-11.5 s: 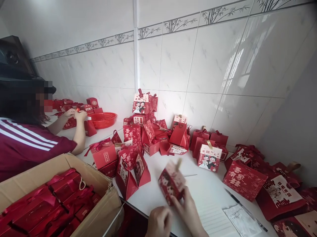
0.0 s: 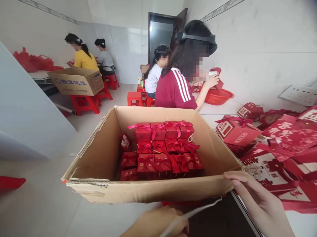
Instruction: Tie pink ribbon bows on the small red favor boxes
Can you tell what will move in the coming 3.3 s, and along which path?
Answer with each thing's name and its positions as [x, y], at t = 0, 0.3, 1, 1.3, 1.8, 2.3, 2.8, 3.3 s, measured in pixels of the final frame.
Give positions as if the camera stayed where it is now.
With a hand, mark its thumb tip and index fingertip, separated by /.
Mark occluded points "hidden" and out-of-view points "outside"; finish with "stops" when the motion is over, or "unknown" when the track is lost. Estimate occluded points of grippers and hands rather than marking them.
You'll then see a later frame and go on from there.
left hand: outside [150, 215]/[155, 227] [144, 138]/[146, 125] [142, 139]/[143, 128] [144, 137]/[147, 121] [141, 137]/[146, 120] [189, 142]/[191, 132] unknown
right hand: [233, 181]/[226, 177] [207, 169]/[202, 170] [210, 170]/[205, 175] [210, 170]/[205, 175] [211, 171]/[205, 176] [210, 170]/[205, 175] stops

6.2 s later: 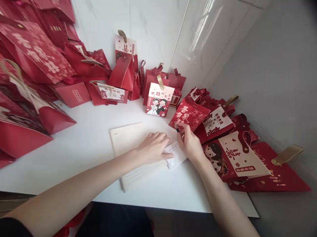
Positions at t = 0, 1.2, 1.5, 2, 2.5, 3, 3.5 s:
black-capped clear pen: [178, 130] [197, 135] [193, 140] [190, 141] [189, 141] [189, 141] [198, 139]
small white paper slip: [174, 155] [167, 153] [167, 156] [166, 158] [165, 158] [165, 157] [166, 155]
left hand: [172, 155]/[169, 144] [160, 164]/[173, 156] [160, 167]/[172, 155] stops
right hand: [179, 135]/[177, 128] [181, 132]/[183, 142] [173, 138]/[180, 145] [171, 143]/[178, 148] [169, 143]/[177, 149] [170, 143]/[178, 148] [175, 136]/[180, 143]

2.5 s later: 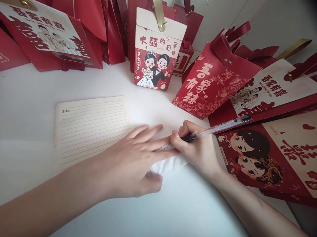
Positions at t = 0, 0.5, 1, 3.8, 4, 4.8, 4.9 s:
black-capped clear pen: [211, 130] [210, 130] [235, 129] [175, 141] [180, 156] [174, 133] [172, 128]
small white paper slip: [167, 161] [167, 161] [169, 159] [158, 198] [158, 198] [164, 153] [164, 153]
right hand: [174, 133]/[187, 143] [174, 134]/[188, 142] [185, 122]/[193, 134] [171, 138]/[165, 129] [182, 137]/[171, 139] [169, 125]/[178, 132] [169, 118]/[175, 126]

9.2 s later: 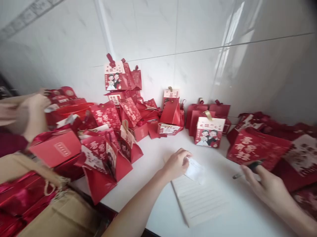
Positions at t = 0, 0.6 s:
black-capped clear pen: [246, 170] [240, 182]
small white paper slip: [195, 171] [203, 177]
right hand: [242, 169]/[250, 178] [268, 150]/[268, 160]

